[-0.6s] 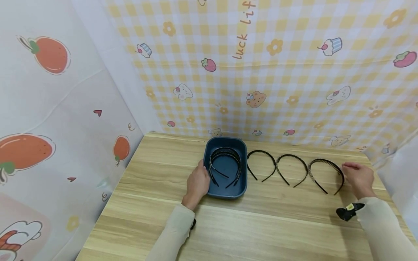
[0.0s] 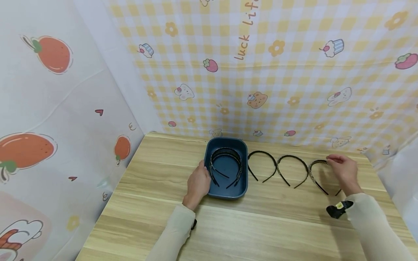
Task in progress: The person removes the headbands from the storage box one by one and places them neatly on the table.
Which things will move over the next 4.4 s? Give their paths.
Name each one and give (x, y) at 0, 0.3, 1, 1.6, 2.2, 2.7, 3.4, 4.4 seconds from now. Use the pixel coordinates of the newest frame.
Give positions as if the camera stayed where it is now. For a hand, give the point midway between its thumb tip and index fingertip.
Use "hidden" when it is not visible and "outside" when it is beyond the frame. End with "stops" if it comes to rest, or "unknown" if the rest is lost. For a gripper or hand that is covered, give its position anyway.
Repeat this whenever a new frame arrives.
right hand: (327, 159) (319, 155) (294, 151) (276, 151) (257, 150) (248, 150) (239, 150) (229, 149)

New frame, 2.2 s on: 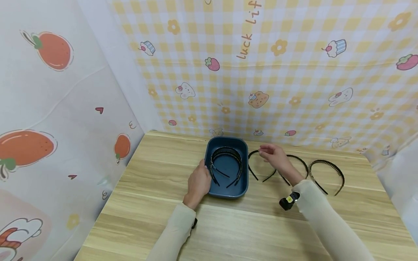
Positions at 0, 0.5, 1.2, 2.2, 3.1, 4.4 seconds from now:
right hand: (258, 149) (249, 149) (240, 149) (230, 149) (228, 150) (229, 156)

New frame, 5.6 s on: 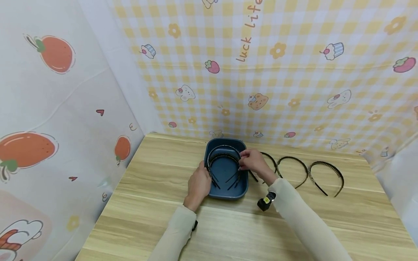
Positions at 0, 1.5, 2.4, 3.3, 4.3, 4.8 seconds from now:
thin black wavy headband: (224, 162) (249, 171) (260, 182) (265, 193) (263, 201) (263, 202)
right hand: (238, 159) (263, 168) (274, 180) (279, 193) (277, 199) (276, 200)

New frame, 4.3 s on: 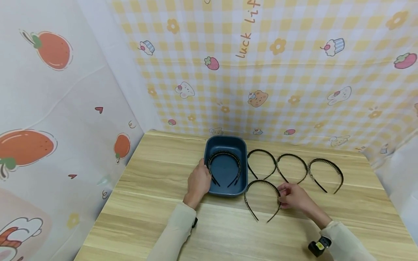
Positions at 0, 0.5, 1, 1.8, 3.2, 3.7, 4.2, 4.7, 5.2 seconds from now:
right hand: (277, 196) (276, 198) (277, 199) (273, 183) (243, 163) (234, 158) (232, 155) (228, 153) (227, 152)

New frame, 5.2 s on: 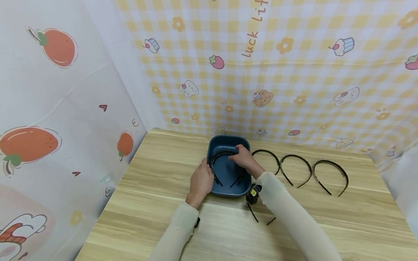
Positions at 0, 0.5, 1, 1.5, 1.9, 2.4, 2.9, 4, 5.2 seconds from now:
wide black toothed headband: (227, 167) (227, 167) (227, 168) (226, 167) (225, 167) (225, 167) (227, 169) (228, 169) (239, 164)
right hand: (230, 152) (229, 152) (228, 153) (230, 152) (232, 154) (233, 155) (235, 155) (236, 155) (252, 158)

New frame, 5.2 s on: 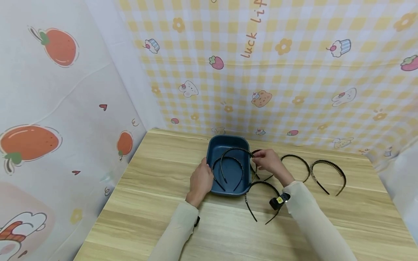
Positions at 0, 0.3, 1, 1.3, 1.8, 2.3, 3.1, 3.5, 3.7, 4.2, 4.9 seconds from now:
wide black toothed headband: (238, 164) (241, 164) (259, 167) (267, 170) (278, 180) (284, 187) (298, 200) (301, 204) (303, 206) (304, 210) (303, 210)
right hand: (251, 158) (254, 159) (272, 164) (280, 168) (291, 177) (299, 184) (313, 197) (318, 201) stops

